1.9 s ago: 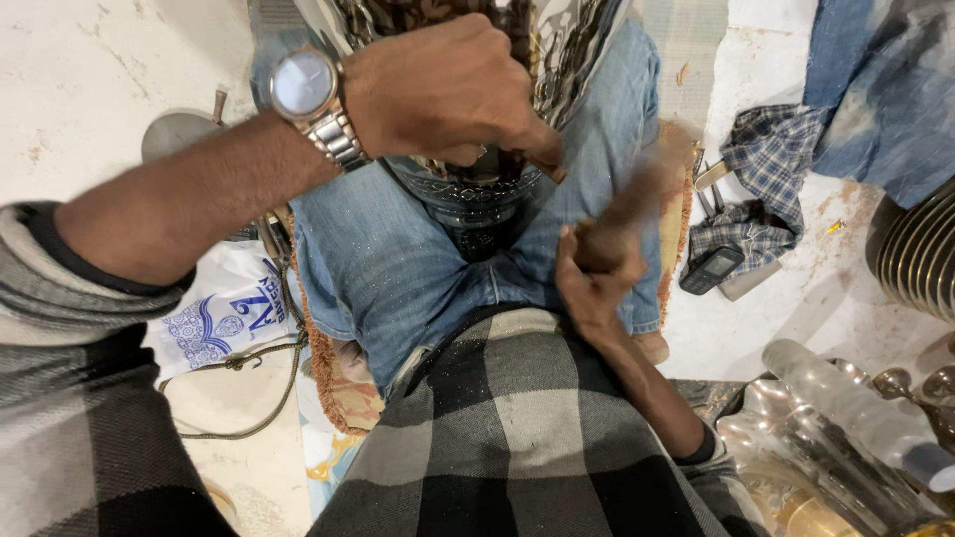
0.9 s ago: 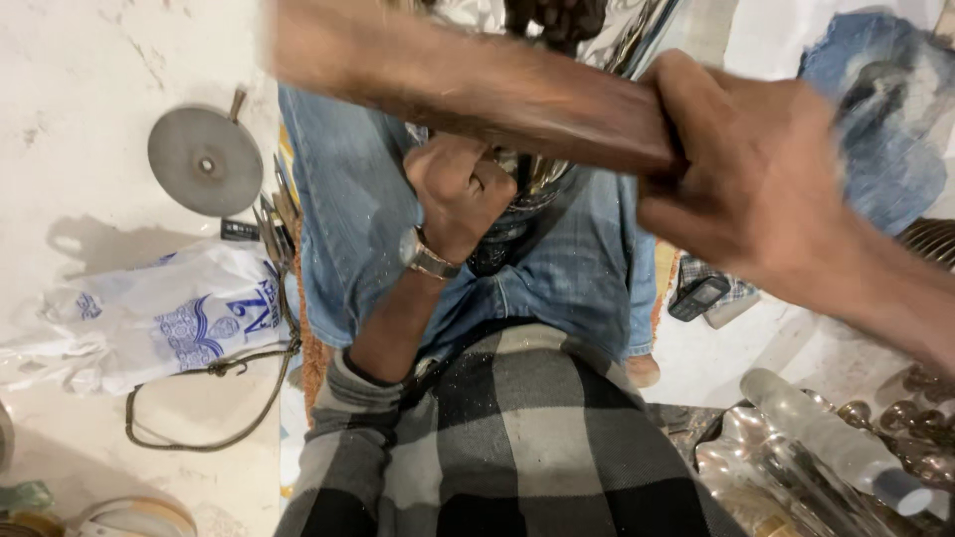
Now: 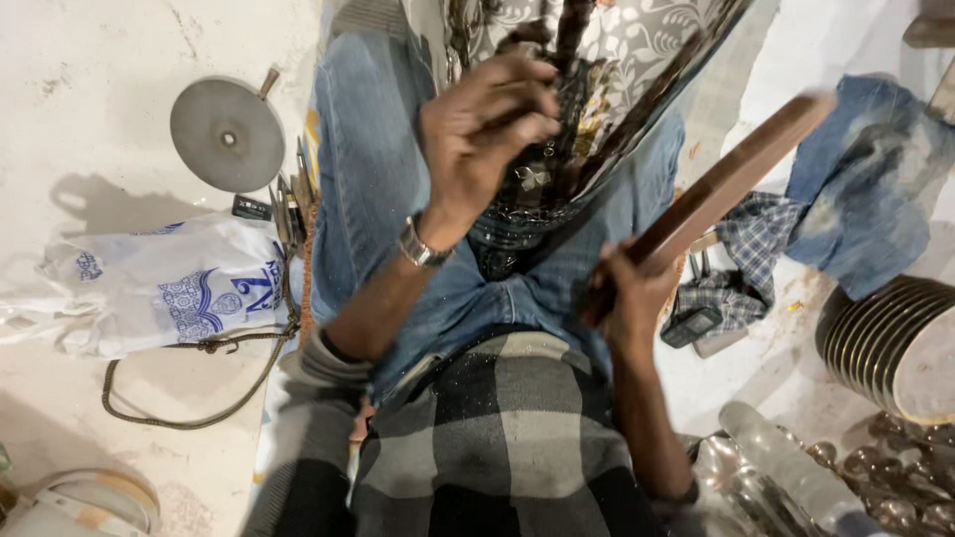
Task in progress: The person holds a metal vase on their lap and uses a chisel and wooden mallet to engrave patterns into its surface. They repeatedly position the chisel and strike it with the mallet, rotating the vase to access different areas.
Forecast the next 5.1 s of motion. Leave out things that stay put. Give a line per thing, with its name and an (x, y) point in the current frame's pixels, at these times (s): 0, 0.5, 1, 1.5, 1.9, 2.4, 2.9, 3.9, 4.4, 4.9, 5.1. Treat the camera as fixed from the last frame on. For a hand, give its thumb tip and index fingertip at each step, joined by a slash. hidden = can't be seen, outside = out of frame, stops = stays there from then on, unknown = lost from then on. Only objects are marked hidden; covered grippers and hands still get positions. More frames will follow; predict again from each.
wooden stick mallet: (709, 198) (672, 189) (658, 157) (714, 225) (668, 264) (663, 188) (709, 295) (608, 194) (678, 221) (760, 153) (668, 93)
small metal chisel: (540, 90) (599, 137) (606, 148) (582, 175) (565, 181) (587, 163) (572, 174) (564, 169) (582, 159) (566, 121) (537, 105)
left hand: (539, 102)/(544, 69) (538, 117)/(619, 120) (542, 120)/(629, 145) (553, 147)/(590, 164) (534, 158)/(581, 176) (556, 142)/(609, 164) (540, 159)/(588, 177) (523, 158)/(581, 170) (523, 129)/(602, 149) (517, 119)/(569, 113) (499, 125)/(539, 94)
right hand: (605, 243)/(629, 241) (602, 280)/(627, 263) (618, 249)/(649, 232) (593, 227)/(621, 222) (586, 199)/(611, 204) (551, 222)/(578, 213) (577, 220)/(621, 224) (565, 218)/(582, 219) (606, 233)/(627, 224) (669, 210)/(691, 204) (693, 209)/(720, 162)

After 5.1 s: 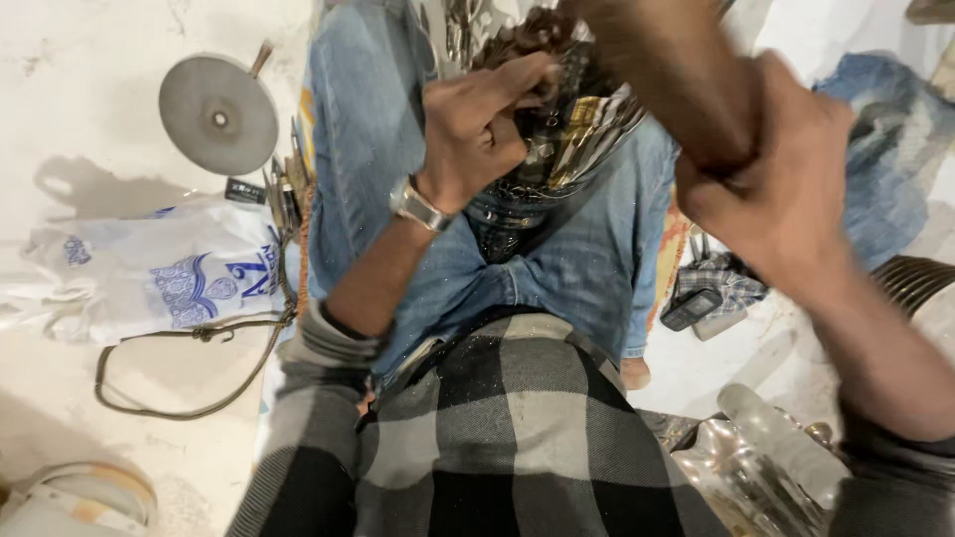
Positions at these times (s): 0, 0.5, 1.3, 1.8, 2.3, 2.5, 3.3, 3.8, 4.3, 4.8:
wooden stick mallet: (671, 67) (482, 72) (659, 184) (649, 182) (637, 179) (629, 178) (640, 117) (590, 62) (446, 70) (583, 65)
small metal chisel: (537, 82) (566, 84) (612, 86) (584, 137) (579, 148) (583, 145) hidden hidden hidden hidden
left hand: (498, 103)/(540, 70) (488, 110)/(492, 87) (561, 78)/(628, 72) (540, 99)/(608, 129) (534, 114)/(594, 130) (547, 123)/(597, 136) (511, 94)/(574, 75) (490, 101)/(504, 74) (494, 106)/(490, 94) (512, 91)/(541, 76)
right hand: (696, 187)/(724, 138) (636, 76)/(661, 61) (563, 245)/(584, 241) (566, 236)/(596, 226) (586, 218)/(621, 218) (589, 230)/(605, 231) (688, 225)/(716, 220) (698, 155)/(702, 103) (655, 112)/(629, 51) (717, 138)/(740, 116)

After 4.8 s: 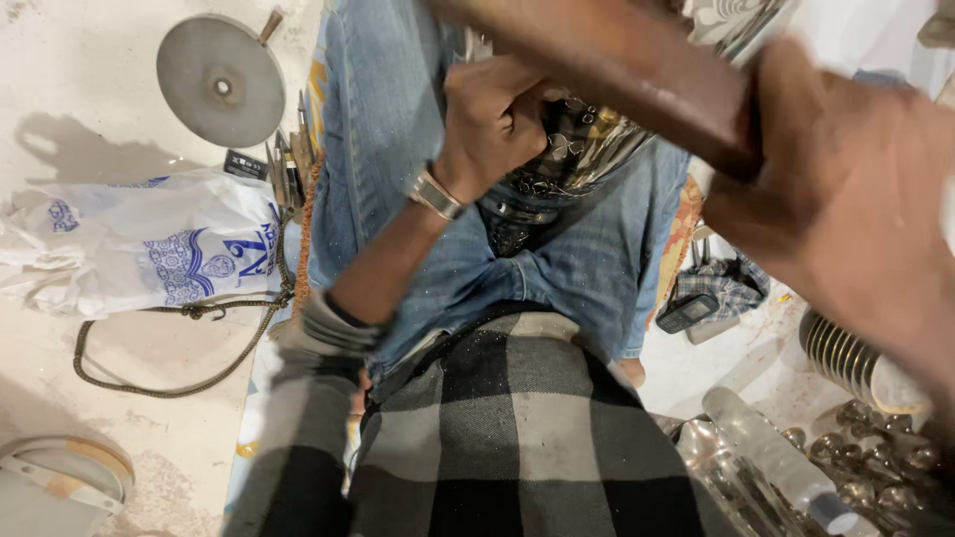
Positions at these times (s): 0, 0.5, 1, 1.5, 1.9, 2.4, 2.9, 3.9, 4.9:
wooden stick mallet: (612, 60) (652, 214) (714, 179) (621, 131) (506, 63) (569, 53) (629, 108) (622, 207) (574, 149)
small metal chisel: hidden (596, 141) (577, 88) (530, 99) hidden hidden hidden (572, 149) (543, 138)
left hand: (532, 80)/(564, 68) (562, 74)/(602, 118) (569, 94)/(582, 57) (521, 90)/(526, 66) (504, 116)/(488, 108) (495, 114)/(512, 98) (517, 113)/(547, 90) (520, 119)/(597, 145) (515, 116)/(554, 126)
right hand: (740, 146)/(767, 126) (612, 267)/(635, 248) (589, 243)/(612, 237) (578, 222)/(612, 196) (675, 182)/(705, 155) (694, 178)/(732, 147) (660, 213)/(696, 189) (558, 202)/(584, 211) (542, 188)/(565, 195)

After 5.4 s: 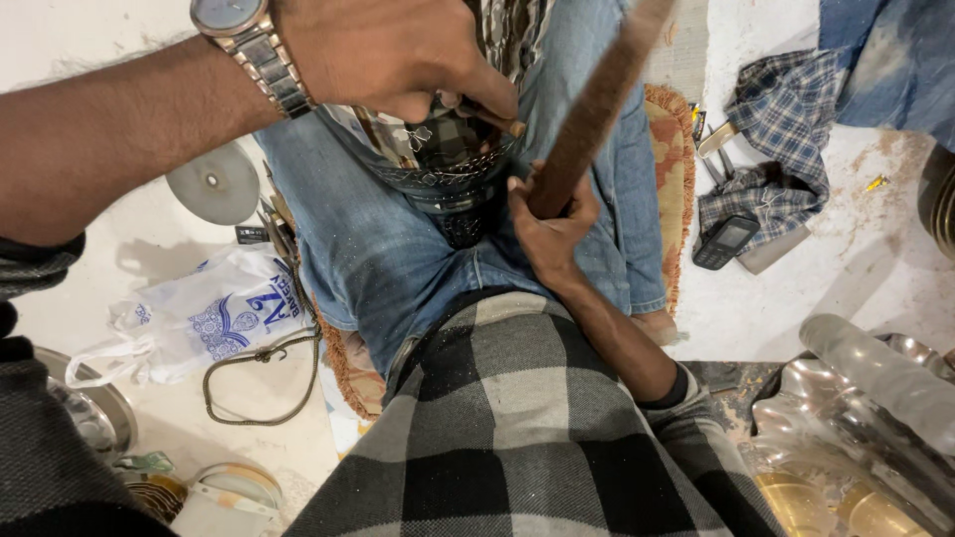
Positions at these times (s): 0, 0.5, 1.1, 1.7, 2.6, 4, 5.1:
wooden stick mallet: (597, 104) (596, 155) (614, 141) (602, 93) (697, 145) (625, 167) (593, 102)
small metal chisel: (492, 118) (490, 121) (496, 103) (448, 51) (518, 114) (506, 98) (422, 80)
left hand: (435, 113)/(514, 101) (420, 119)/(497, 99) (430, 107)/(493, 87) (473, 54)/(502, 6) (484, 107)/(544, 103) (439, 88)/(512, 84) (418, 78)/(403, 52)
right hand: (513, 174)/(536, 161) (541, 178)/(560, 174) (562, 188)/(587, 178) (532, 198)/(557, 178) (539, 189)/(571, 177) (546, 187)/(569, 158) (569, 196)/(601, 176)

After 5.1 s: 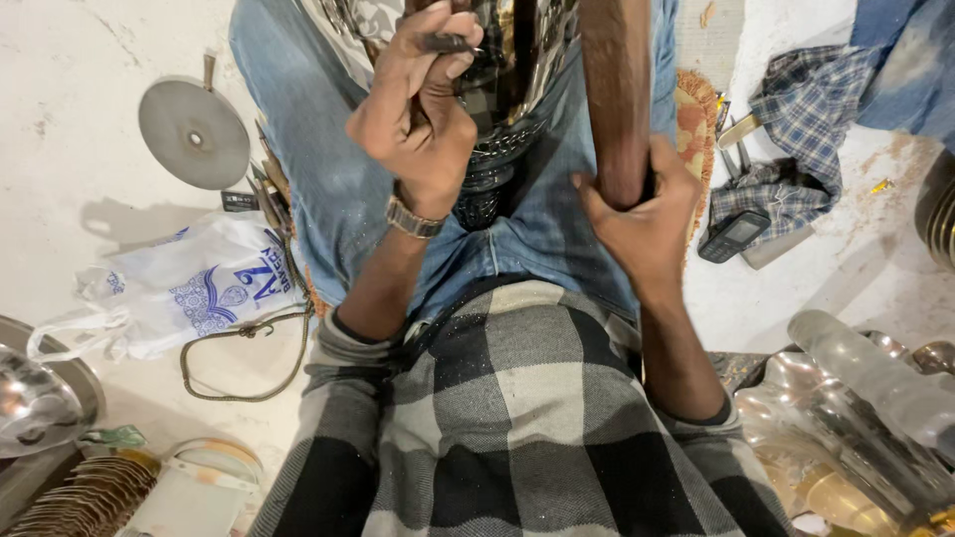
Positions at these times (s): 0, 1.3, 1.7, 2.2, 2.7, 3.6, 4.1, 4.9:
wooden stick mallet: (616, 82) (427, 31) (536, 19) (827, 141) (621, 129) outside (729, 45) (714, 31)
small metal chisel: (448, 43) hidden hidden (577, 55) (571, 77) (278, 52) (358, 63) outside
left hand: (441, 40)/(432, 9) (467, 81)/(454, 91) (460, 78)/(475, 39) (524, 54)/(567, 45) (496, 70)/(579, 54) (326, 65)/(283, 40) (377, 65)/(358, 40) outside
right hand: (582, 181)/(618, 161) (626, 80)/outside (666, 104)/(702, 36) (647, 171)/(677, 168) (593, 218)/(617, 213) (635, 74)/(672, 69) (634, 184)/(660, 153) (596, 171)/(614, 163)

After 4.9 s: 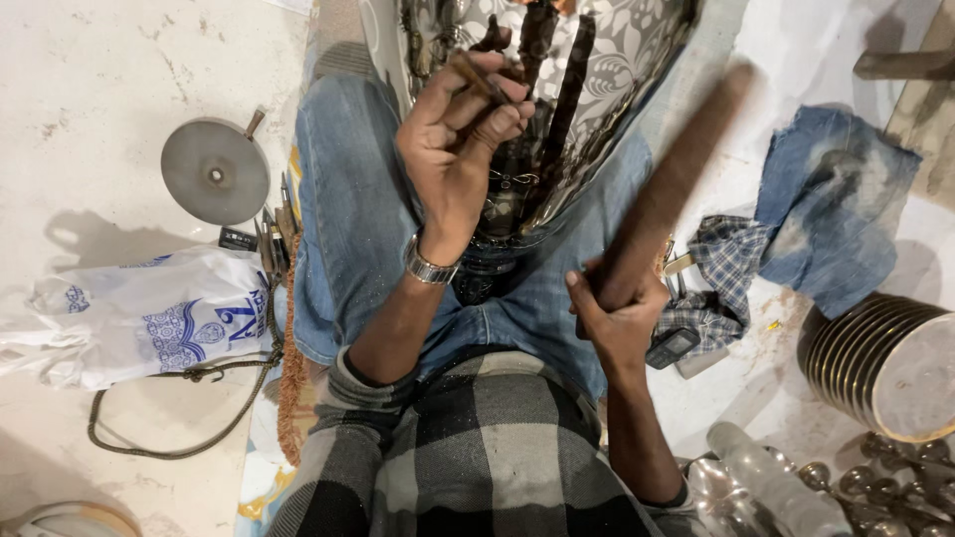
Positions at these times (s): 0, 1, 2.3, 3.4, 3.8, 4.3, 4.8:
wooden stick mallet: (671, 191) (650, 201) (666, 208) (482, 127) (423, 103) (492, 100) (497, 84)
small metal chisel: (485, 84) (507, 84) (475, 110) hidden hidden hidden hidden
left hand: (513, 104)/(497, 63) (497, 87)/(511, 46) (495, 118)/(478, 86) (479, 148)/(481, 155) (469, 150)/(477, 141) (487, 145)/(479, 126) (461, 132)/(487, 107)
right hand: (573, 274)/(587, 270) (553, 280)/(565, 275) (555, 282)/(569, 279) (620, 145)/(603, 88) (650, 161)/(626, 87) (668, 176)/(675, 133) (671, 166)/(676, 138)

